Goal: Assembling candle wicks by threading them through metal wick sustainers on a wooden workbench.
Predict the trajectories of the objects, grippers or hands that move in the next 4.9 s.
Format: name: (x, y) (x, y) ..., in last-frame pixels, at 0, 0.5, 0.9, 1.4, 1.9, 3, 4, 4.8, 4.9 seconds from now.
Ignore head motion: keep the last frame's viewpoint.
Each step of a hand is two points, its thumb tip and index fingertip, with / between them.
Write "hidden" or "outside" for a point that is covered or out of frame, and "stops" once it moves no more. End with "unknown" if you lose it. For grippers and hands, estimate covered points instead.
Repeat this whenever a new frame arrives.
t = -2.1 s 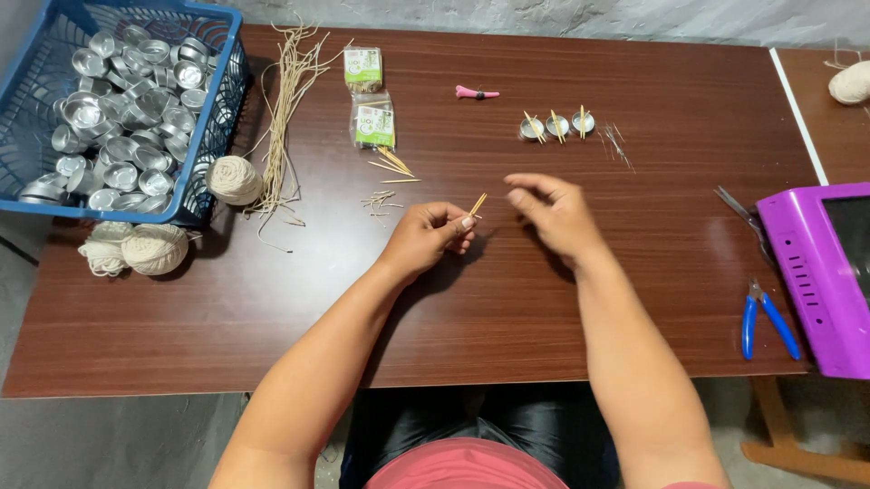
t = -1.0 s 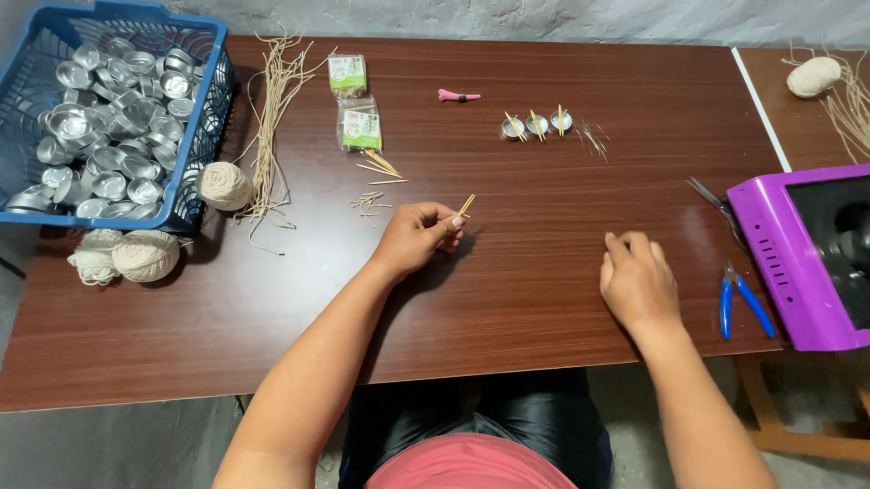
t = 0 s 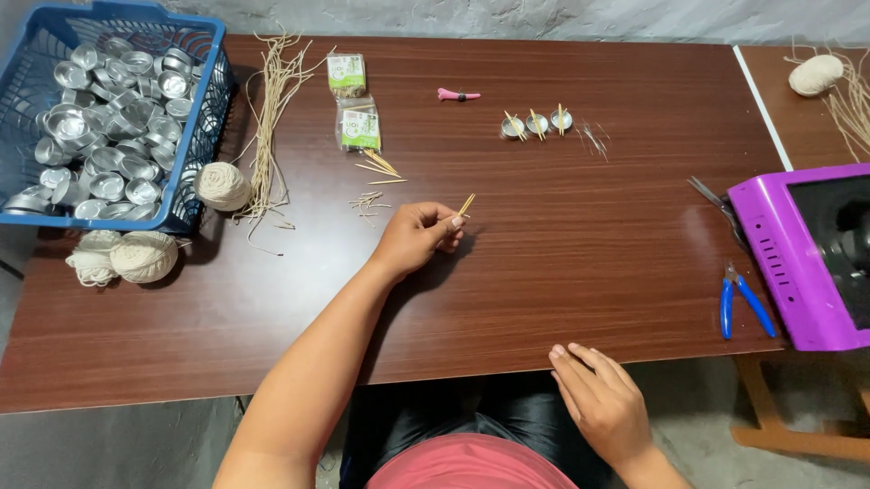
pair of wooden toothpicks with wick: (465, 206) (472, 213) (469, 217) (472, 219) (475, 221) (467, 205) (467, 236) (486, 226) (484, 220)
left hand: (461, 218)/(461, 229) (466, 227)/(471, 230) (468, 229)/(472, 229) (466, 228)/(470, 229) (462, 231)/(463, 209) (457, 218)/(465, 201) (462, 241)/(474, 227) (463, 235)/(478, 224) (464, 231)/(475, 218)
right hand: (559, 371)/(552, 354) (566, 329)/(559, 325) (476, 211)/(466, 197) (473, 225)/(466, 213) (473, 229)/(468, 216) (473, 218)/(480, 188) (476, 224)/(478, 205) (480, 226)/(474, 225) (477, 225)/(472, 223)

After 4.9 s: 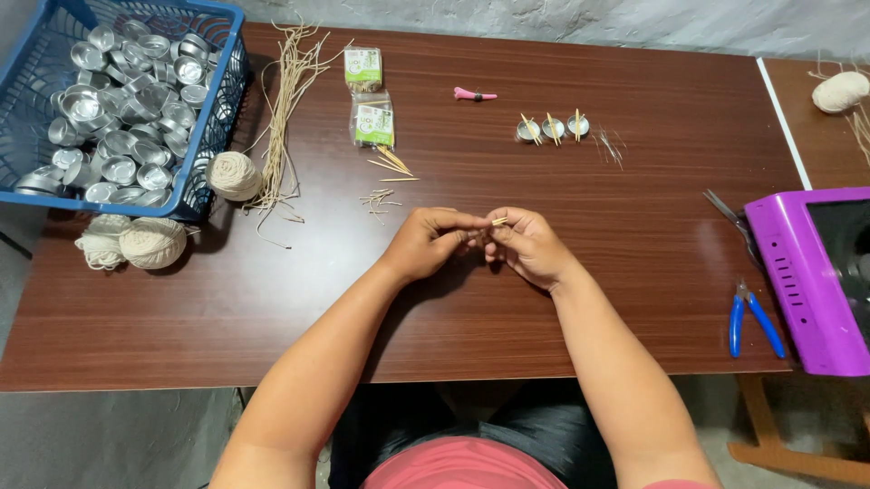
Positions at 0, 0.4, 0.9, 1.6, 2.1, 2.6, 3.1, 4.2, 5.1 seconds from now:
pair of wooden toothpicks with wick: (496, 223) (489, 212) (483, 211) (481, 214) (482, 213) (482, 216) (480, 223) (480, 220) (481, 213)
left hand: (475, 232)/(488, 220) (472, 221)/(482, 211) (470, 219)/(477, 206) (467, 220)/(468, 206) (469, 220)/(476, 210) (470, 223)/(476, 213) (471, 226)/(476, 220) (469, 224)/(475, 218) (470, 219)/(474, 209)
right hand: (489, 227)/(484, 225) (486, 223)/(483, 226) (486, 226)/(499, 202) (484, 222)/(485, 220) (484, 221)/(487, 218) (479, 223)/(483, 223) (480, 229)/(486, 230) (479, 228)/(493, 203) (487, 215)/(488, 214)

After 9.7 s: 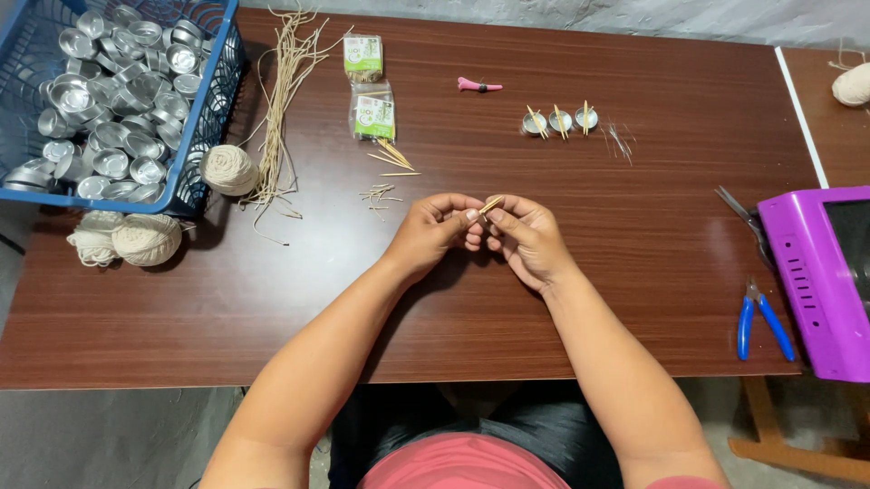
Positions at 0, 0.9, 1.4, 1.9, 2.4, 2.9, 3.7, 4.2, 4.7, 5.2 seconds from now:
left hand: (476, 211)/(481, 206) (475, 207)/(472, 204) (481, 215)/(473, 210) (482, 219)/(474, 212) (484, 225)/(478, 213) (477, 220)/(471, 210) (476, 213)/(468, 206) (472, 209)/(460, 209) (484, 214)/(470, 212) (490, 216)/(476, 214)
right hand: (489, 211)/(487, 202) (487, 213)/(481, 209) (484, 217)/(476, 217) (487, 215)/(481, 217) (484, 215)/(481, 215) (483, 217)/(480, 219) (488, 212)/(486, 206) (482, 206)/(475, 207) (488, 204)/(481, 204) (491, 202)/(485, 202)

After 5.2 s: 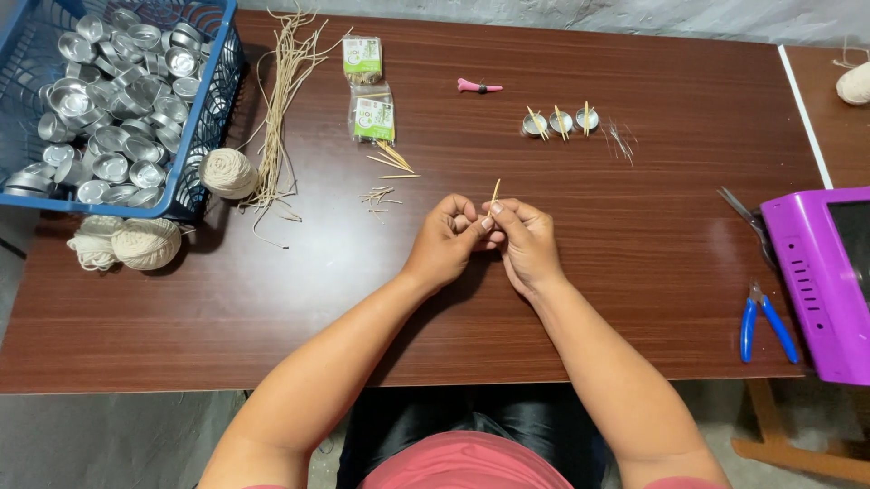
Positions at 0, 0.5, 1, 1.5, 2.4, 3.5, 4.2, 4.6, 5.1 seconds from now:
pair of wooden toothpicks with wick: (493, 197) (480, 206) (472, 209) (477, 204) (479, 196) (477, 198) (489, 196) (479, 207) (480, 207)
left hand: (490, 218)/(477, 217) (476, 206)/(475, 194) (469, 199)/(471, 198) (472, 204)/(477, 196) (143, 83)/(160, 76) (158, 141)/(152, 124) (471, 217)/(478, 174) (481, 234)/(472, 169) (476, 233)/(464, 174)
right hand: (492, 204)/(485, 204) (480, 215)/(478, 221) (471, 226)/(470, 229) (477, 221)/(477, 226) (479, 213)/(479, 221) (478, 215)/(478, 222) (490, 211)/(487, 211) (491, 229)/(489, 222) (491, 226)/(499, 220)

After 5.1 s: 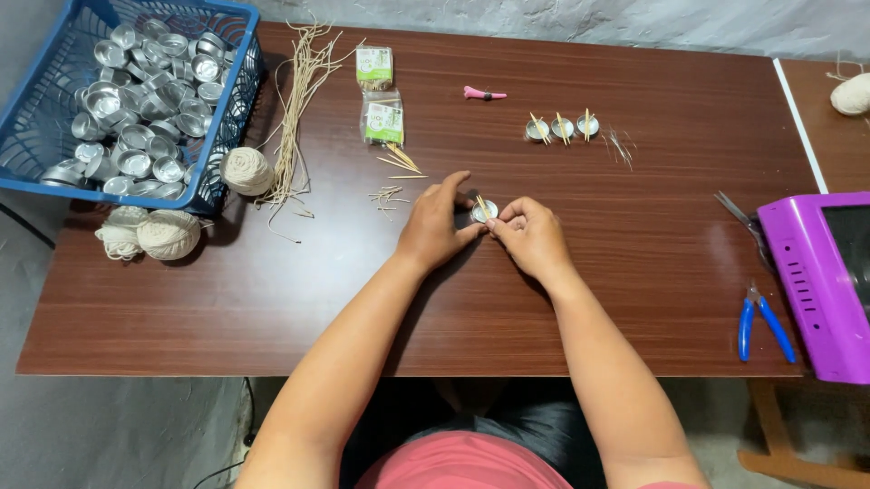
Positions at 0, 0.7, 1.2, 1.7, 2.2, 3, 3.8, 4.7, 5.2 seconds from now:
pair of wooden toothpicks with wick: (484, 208) (485, 209) (486, 211) (487, 208) (487, 210) (503, 136) stops
aluminium tealight cup: (484, 212) (485, 212) (484, 211) (485, 211) (486, 211) (503, 136) stops
left hand: (480, 232)/(469, 175) (478, 232)/(471, 178) (477, 231)/(471, 177) (477, 231)/(472, 177) (457, 217)/(462, 189) (455, 218)/(462, 189) (405, 192)/(403, 178) (396, 185)/(398, 180) (368, 151)/(367, 145)
right hand: (495, 226)/(502, 220) (499, 225)/(502, 220) (491, 232)/(501, 217) (491, 230)/(500, 216) (475, 235)/(504, 186) (496, 146)/(517, 133) (539, 173)/(552, 170) (637, 169)/(642, 162) (605, 162)/(604, 158)

